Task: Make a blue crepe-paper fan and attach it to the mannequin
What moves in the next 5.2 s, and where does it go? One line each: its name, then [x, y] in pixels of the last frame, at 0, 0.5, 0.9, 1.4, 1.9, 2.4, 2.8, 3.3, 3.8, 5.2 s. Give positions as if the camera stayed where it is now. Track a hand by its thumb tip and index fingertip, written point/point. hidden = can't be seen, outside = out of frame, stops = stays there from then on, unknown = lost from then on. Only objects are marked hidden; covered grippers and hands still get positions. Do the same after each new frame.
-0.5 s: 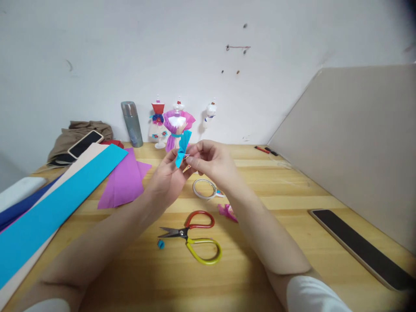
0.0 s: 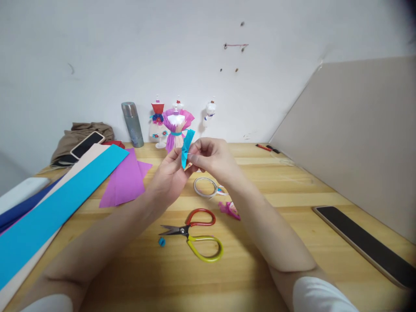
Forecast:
blue pleated crepe-paper fan: [187, 148] [180, 143] [184, 144] [187, 149] [186, 153] [189, 154] [191, 161] [191, 198] [183, 212] [196, 162]
left hand: [189, 150]/[187, 155] [184, 150]/[191, 144] [185, 153]/[190, 148] [193, 156]/[189, 155] [194, 156]/[187, 157] [197, 158]/[187, 164] [199, 172]/[197, 169] [194, 177]/[191, 179] [173, 200]/[179, 191] [184, 160]/[184, 163]
right hand: [186, 158]/[190, 157] [208, 152]/[208, 155] [240, 150]/[238, 155] [202, 160]/[212, 165] [194, 161]/[197, 165] [187, 163]/[197, 163] [190, 173]/[192, 163] [187, 190]/[182, 189] [177, 183]/[177, 186] [188, 167]/[184, 160]

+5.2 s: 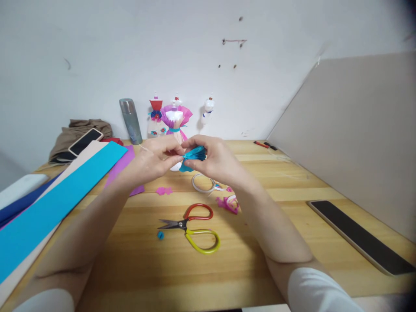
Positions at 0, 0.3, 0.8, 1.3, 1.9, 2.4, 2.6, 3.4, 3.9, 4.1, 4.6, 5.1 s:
left hand: [182, 155]/[182, 159] [182, 156]/[185, 158] [184, 154]/[184, 157] [182, 154]/[186, 153] [180, 154]/[180, 159] [178, 155]/[178, 159] [177, 155]/[178, 159] [179, 155]/[186, 149] [185, 148]/[178, 158] [187, 154]/[181, 156] [184, 148]/[185, 143] [183, 149]/[183, 152]
right hand: [185, 162]/[181, 155] [187, 158]/[186, 152] [189, 159]/[186, 158] [186, 158]/[185, 156] [182, 155]/[187, 157] [183, 148]/[192, 155] [181, 155]/[187, 157] [183, 152]/[187, 153] [184, 153]/[190, 155] [183, 154]/[189, 156] [186, 150]/[190, 152] [185, 150]/[191, 153]

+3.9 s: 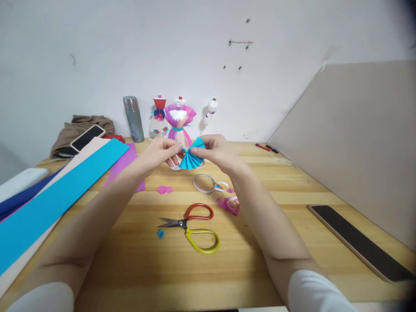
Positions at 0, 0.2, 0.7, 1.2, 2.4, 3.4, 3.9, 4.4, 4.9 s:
blue pleated crepe-paper fan: [193, 155] [192, 156] [195, 150] [193, 152] [191, 152] [171, 152] [175, 156] [175, 150] [178, 150]
left hand: [189, 147]/[181, 157] [190, 152]/[184, 155] [188, 146]/[188, 142] [186, 147]/[186, 151] unknown
right hand: [188, 151]/[193, 154] [187, 153]/[192, 155] [190, 148]/[193, 151] [189, 149]/[194, 152] [189, 154]/[196, 156] [178, 188]/[175, 188] [173, 188]/[170, 188] [176, 164]/[179, 166] [178, 155]/[183, 159]

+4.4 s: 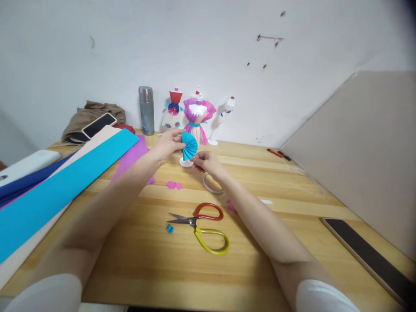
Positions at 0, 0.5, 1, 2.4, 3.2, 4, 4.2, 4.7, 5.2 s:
blue pleated crepe-paper fan: [189, 146] [193, 146] [195, 140] [189, 136] hidden [193, 148] [195, 151] stops
left hand: [187, 147]/[190, 134] [194, 145]/[193, 136] [190, 142]/[189, 140] [186, 133]/[187, 130] unknown
right hand: [188, 160]/[191, 163] [192, 151]/[196, 155] [194, 147]/[198, 152] [198, 143]/[199, 150] [202, 142]/[204, 148] [204, 141]/[202, 140] [203, 141]/[203, 141] [203, 145]/[202, 147] [202, 145]/[203, 149]

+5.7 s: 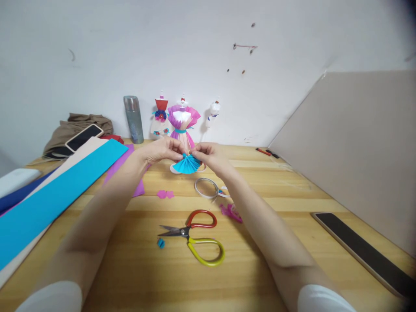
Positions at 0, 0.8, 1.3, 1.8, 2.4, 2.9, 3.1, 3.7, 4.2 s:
blue pleated crepe-paper fan: [187, 164] [186, 156] [186, 159] [185, 161] [184, 157] [186, 162] [186, 162] [192, 174] [189, 168]
left hand: [184, 162]/[186, 156] [182, 155]/[181, 150] [184, 158]/[183, 153] [183, 158]/[183, 153] [186, 153]/[183, 149] [186, 158]/[185, 154] [186, 159]/[185, 154] [190, 166]/[194, 171] [188, 162]/[191, 163]
right hand: [190, 153]/[192, 155] [195, 146]/[196, 145] [195, 149]/[190, 144] [193, 152]/[189, 151] [191, 152]/[189, 155] [194, 152]/[190, 152] [194, 152]/[190, 151] [196, 146]/[192, 147] [197, 146]/[195, 146]

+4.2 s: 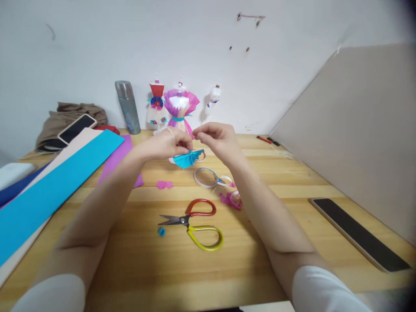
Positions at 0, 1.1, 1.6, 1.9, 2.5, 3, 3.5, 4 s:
blue pleated crepe-paper fan: [187, 159] [158, 146] [189, 170] [195, 172] [184, 184] [186, 191] [190, 199] [189, 202]
mini mannequin in purple and cream paper dress: [179, 119] [179, 121] [180, 123] [181, 124] [183, 129] stops
left hand: [186, 152]/[189, 154] [158, 139]/[156, 139] [192, 164]/[189, 161] [194, 163]/[191, 162] [178, 187]/[174, 185] [183, 195]/[177, 190] [180, 194]/[181, 197] [185, 196]/[178, 205]
right hand: [196, 135]/[194, 135] [170, 155]/[174, 157] unknown

